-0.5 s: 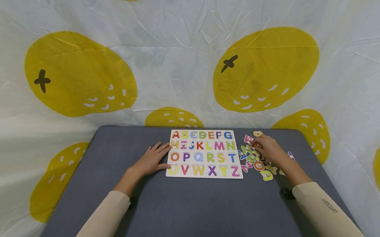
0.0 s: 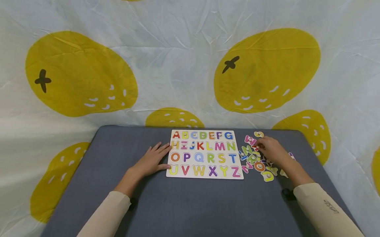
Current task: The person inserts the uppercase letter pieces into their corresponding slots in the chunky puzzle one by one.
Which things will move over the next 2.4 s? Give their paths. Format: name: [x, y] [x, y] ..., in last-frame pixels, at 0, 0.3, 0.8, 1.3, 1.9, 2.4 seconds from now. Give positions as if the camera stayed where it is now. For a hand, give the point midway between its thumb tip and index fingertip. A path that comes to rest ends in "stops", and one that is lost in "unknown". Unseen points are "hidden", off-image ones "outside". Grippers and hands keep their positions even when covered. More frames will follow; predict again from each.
red letter K piece: [256, 147] [253, 146] [233, 143] [214, 144] [201, 145] [200, 145]
right hand: [261, 148] [256, 147] [238, 145] [217, 145] [203, 147] [201, 147]

